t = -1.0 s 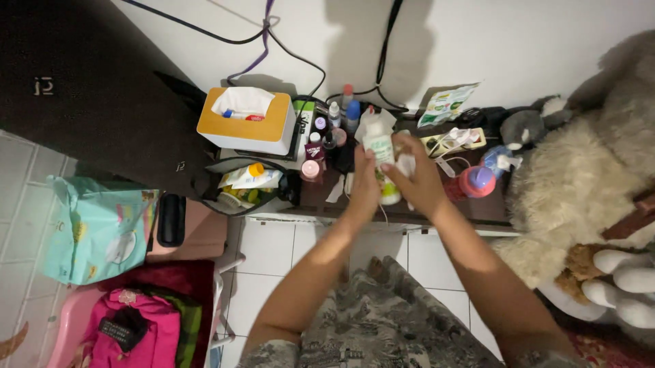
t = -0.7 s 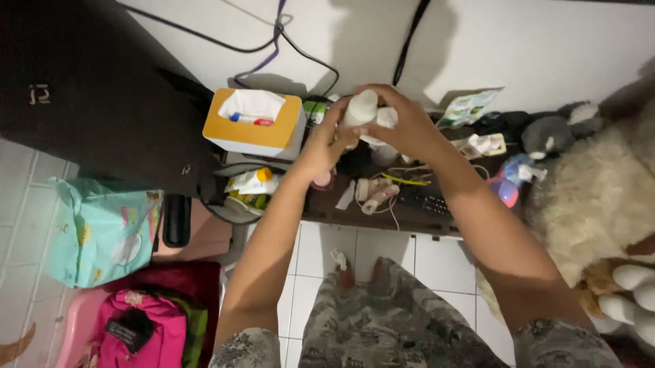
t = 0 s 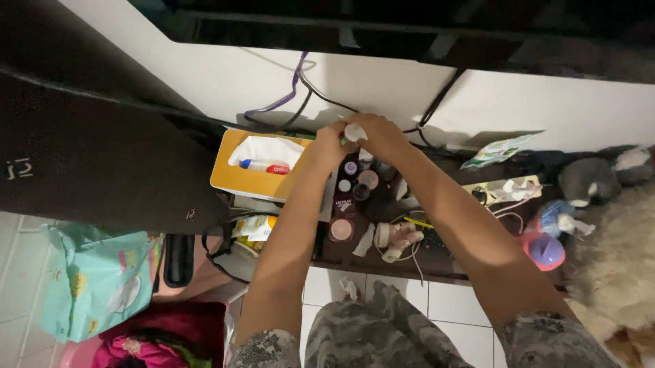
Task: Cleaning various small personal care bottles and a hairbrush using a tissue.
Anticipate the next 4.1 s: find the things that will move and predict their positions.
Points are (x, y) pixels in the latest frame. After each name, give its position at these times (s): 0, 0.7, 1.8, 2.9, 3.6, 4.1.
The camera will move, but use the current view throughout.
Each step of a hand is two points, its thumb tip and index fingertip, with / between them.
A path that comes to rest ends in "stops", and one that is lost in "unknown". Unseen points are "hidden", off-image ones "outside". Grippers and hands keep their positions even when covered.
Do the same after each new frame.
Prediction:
white bottle with green label: (345, 140) hidden hidden (414, 195) stops
clear bottle with pink cap: (385, 136) (385, 136) hidden (489, 246) (491, 249) (488, 220)
white tissue: (355, 132) (359, 148) (380, 143) (617, 243) (598, 237) (483, 275)
left hand: (359, 145)/(351, 126) (359, 161)/(357, 148) (364, 147)/(371, 138) (492, 228)/(519, 250) (499, 235)/(529, 255) (485, 201)/(520, 222)
right hand: (359, 145)/(350, 120) (363, 155)/(357, 141) (394, 141)/(392, 140) (626, 249)/(632, 212) (626, 225)/(609, 203) (494, 287)/(484, 290)

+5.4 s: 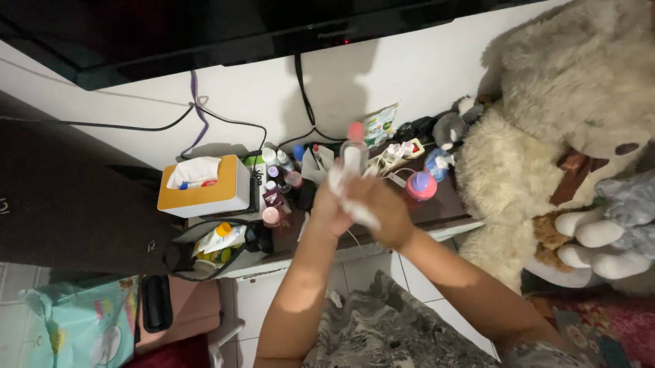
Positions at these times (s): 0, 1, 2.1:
clear bottle with pink cap: (353, 167) (355, 174) (354, 195)
white tissue: (352, 202) (347, 185) (361, 153)
left hand: (335, 162)/(356, 167) (339, 170)/(360, 161) (350, 174)/(363, 188)
right hand: (352, 207)/(345, 194) (361, 201)/(339, 182) (373, 166)/(356, 156)

